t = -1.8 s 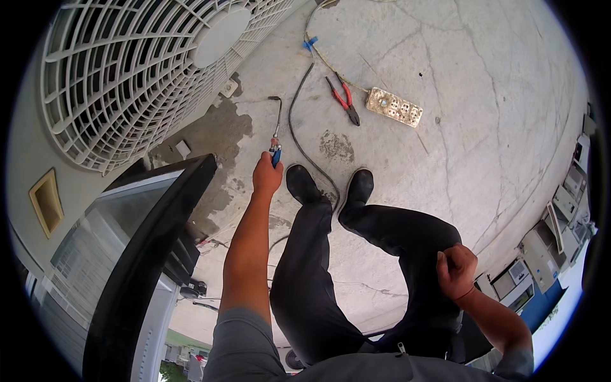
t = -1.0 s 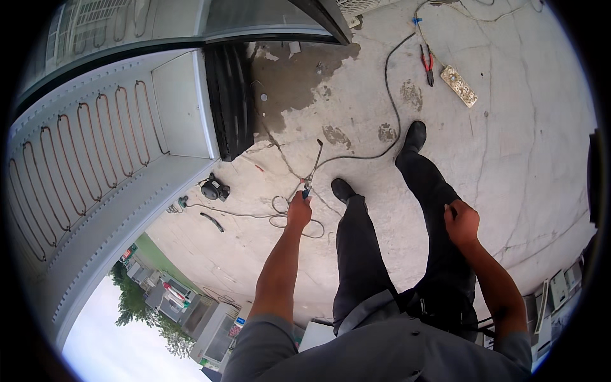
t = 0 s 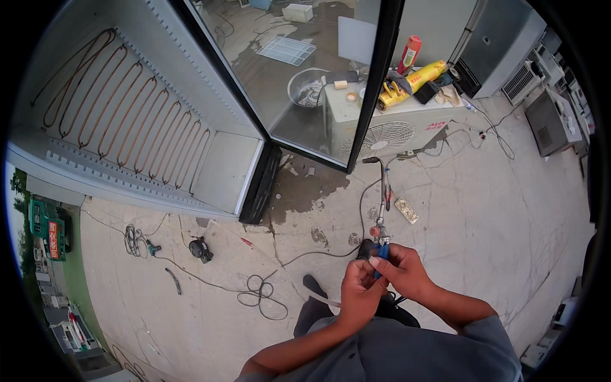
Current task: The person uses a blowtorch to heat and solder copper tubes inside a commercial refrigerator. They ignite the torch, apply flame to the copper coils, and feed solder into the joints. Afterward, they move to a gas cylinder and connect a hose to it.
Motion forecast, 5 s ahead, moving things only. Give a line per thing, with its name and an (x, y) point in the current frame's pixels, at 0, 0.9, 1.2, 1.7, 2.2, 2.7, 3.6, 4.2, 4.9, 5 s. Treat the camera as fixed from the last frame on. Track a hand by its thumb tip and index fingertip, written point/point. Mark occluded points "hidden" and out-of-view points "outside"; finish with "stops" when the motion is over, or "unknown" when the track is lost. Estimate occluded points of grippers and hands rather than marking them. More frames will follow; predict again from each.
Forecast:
blue-handled brazing torch: (381, 232) (468, 159) (452, 149) (444, 138) (432, 133) (359, 177) (343, 107) (348, 108) (342, 109) (339, 110)
left hand: (386, 278)/(377, 264) (435, 151)/(431, 146) (398, 143)/(395, 143) (388, 120)/(386, 122) (383, 216)/(377, 219) (373, 287)/(375, 287) (354, 254)/(357, 251) (341, 231)/(339, 225) (347, 263)/(349, 254) (346, 273)/(350, 264)
right hand: (376, 260)/(372, 257) (462, 165)/(458, 169) (449, 155)/(444, 158) (442, 145)/(442, 148) (431, 139)/(431, 143) (374, 178)/(365, 163) (345, 119)/(346, 118) (350, 123)/(348, 120) (345, 124)/(343, 121) (343, 124)/(341, 121)

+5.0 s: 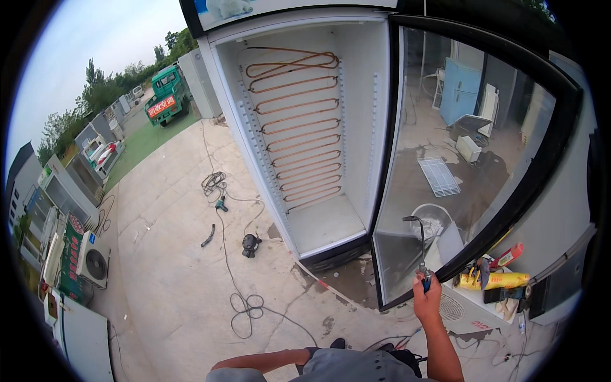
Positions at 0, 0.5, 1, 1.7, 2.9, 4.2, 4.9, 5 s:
blue-handled brazing torch: (423, 268) (394, 271) (374, 260) (371, 252) (373, 244) (378, 248) stops
small yellow lighter: hidden (312, 282) (326, 225) (363, 257) (342, 215) (368, 253) stops
left hand: (319, 359)/(328, 357) (317, 290)/(318, 280) (326, 221)/(334, 233) (374, 261)/(376, 246) (334, 206)/(347, 217) (378, 253)/(377, 242) stops
right hand: (417, 278)/(418, 275) (391, 281)/(392, 286) (374, 270)/(372, 278) (380, 249)/(374, 270) (383, 243)/(366, 262) (377, 254)/(376, 262) (374, 259)/(377, 266) (374, 258)/(377, 266)

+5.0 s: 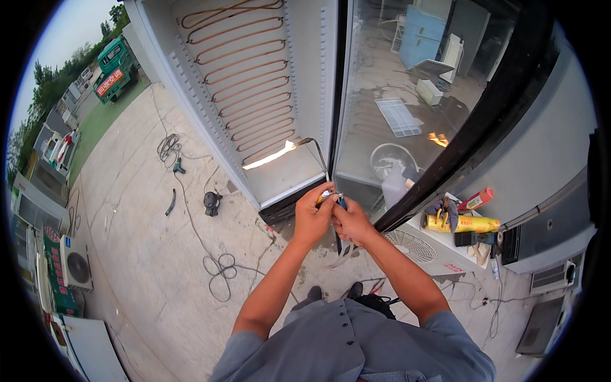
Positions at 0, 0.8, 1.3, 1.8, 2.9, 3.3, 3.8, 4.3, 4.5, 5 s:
blue-handled brazing torch: (336, 195) (337, 195) (338, 196) (323, 214) hidden hidden hidden hidden (367, 204) (361, 202)
small yellow lighter: (323, 197) (325, 200) (325, 201) (411, 271) (435, 224) (430, 214) (440, 217) (393, 254) (318, 221) (291, 193)
thin brazing rod: hidden hidden hidden hidden hidden hidden hidden (391, 245) (320, 207) (302, 177)
yellow-handled pliers: (441, 218) (441, 218) (441, 218) (441, 218) (454, 217) stops
left hand: (335, 196)/(332, 185) (336, 201)/(333, 188) (335, 201)/(331, 187) (423, 275)/(422, 269) (442, 222)/(438, 224) (435, 217)/(430, 220) (444, 221)/(442, 220) (402, 243)/(396, 240) (333, 204)/(327, 204) (303, 176)/(300, 177)
right hand: (331, 202)/(336, 210) (333, 205)/(334, 210) (335, 204)/(334, 209) (327, 226)/(323, 217) (339, 231)/(333, 226) (344, 233)/(338, 229) (349, 232)/(347, 229) (359, 219)/(356, 219) (369, 214)/(364, 216) (366, 214)/(364, 214)

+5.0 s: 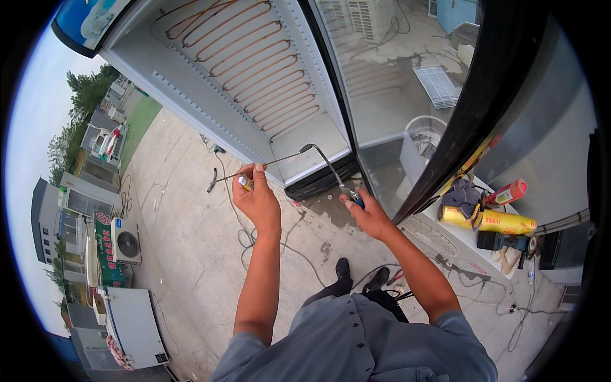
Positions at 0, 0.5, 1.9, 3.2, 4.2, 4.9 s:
small yellow lighter: (245, 183) (238, 186) (424, 243) (422, 188) stops
thin brazing rod: (258, 167) (251, 170) (422, 235) (428, 187) stops
left hand: (257, 166)/(257, 167) (250, 170)/(249, 170) (443, 233)/(442, 225) (428, 185)/(426, 185) stops
right hand: (347, 203)/(351, 202) (343, 204)/(347, 201) (351, 206)/(351, 197) (351, 214)/(352, 215) (341, 221)/(346, 225) (353, 223)/(360, 227)

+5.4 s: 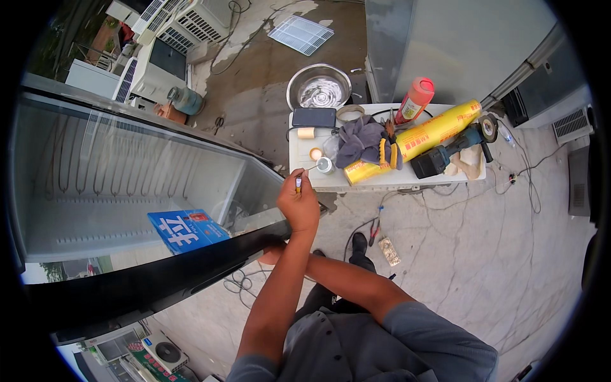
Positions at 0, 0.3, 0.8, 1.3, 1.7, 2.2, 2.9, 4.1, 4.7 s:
blue-handled brazing torch: hidden hidden (243, 219) (182, 218) (74, 182) (32, 183) (35, 180) (33, 172) (30, 183)
small yellow lighter: (298, 185) (293, 226) (229, 346) (137, 375) (98, 337) (61, 286) (55, 243) (44, 234) (43, 231)
thin brazing rod: (305, 171) (309, 200) (271, 313) (120, 345) (81, 313) (49, 267) (44, 230) (35, 224) (35, 220)
left hand: (304, 173)/(301, 172) (309, 205)/(305, 199) (247, 330)/(238, 323) (130, 364)/(125, 357) (87, 323)/(84, 319) (52, 274)/(51, 271) (48, 234)/(45, 235) (36, 226)/(36, 226) (36, 223)/(36, 223)
right hand: (256, 250)/(260, 246) (260, 242)/(262, 236) (252, 231)/(252, 223) (188, 232)/(192, 224) (79, 192)/(87, 186) (35, 185)/(40, 177) (37, 180)/(40, 170) (35, 173)/(40, 165) (34, 181)/(34, 173)

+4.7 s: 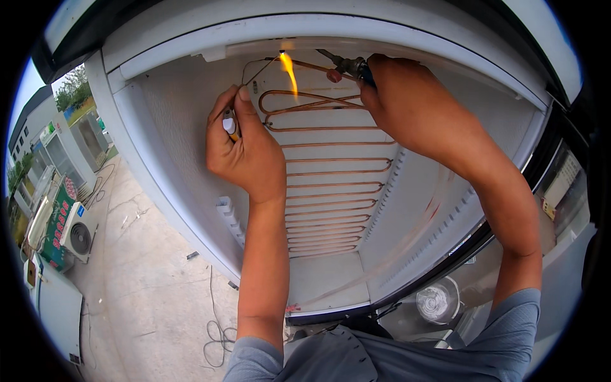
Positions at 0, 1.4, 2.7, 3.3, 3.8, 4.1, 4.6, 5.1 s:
blue-handled brazing torch: (349, 67) (344, 59) (365, 69) (373, 75) (357, 77) (358, 78) (357, 78) (348, 64)
small yellow lighter: (230, 126) (226, 118) (231, 115) (222, 111) (222, 114) (222, 114) (222, 114) (225, 120)
thin brazing rod: (247, 83) (244, 77) (248, 76) (250, 70) (248, 76) (248, 74) (248, 74) (247, 80)
left hand: (243, 92)/(238, 89) (239, 88)/(234, 85) (242, 84)/(237, 80) (241, 80)/(236, 75) (241, 81)/(235, 78) (240, 83)/(234, 80) (239, 83)/(233, 79) (242, 87)/(234, 85)
right hand: (369, 90)/(379, 85) (365, 78)/(377, 77) (378, 81)/(392, 86) (381, 92)/(383, 105) (372, 95)/(380, 108) (375, 97)/(382, 107) (374, 97)/(383, 103) (369, 85)/(382, 85)

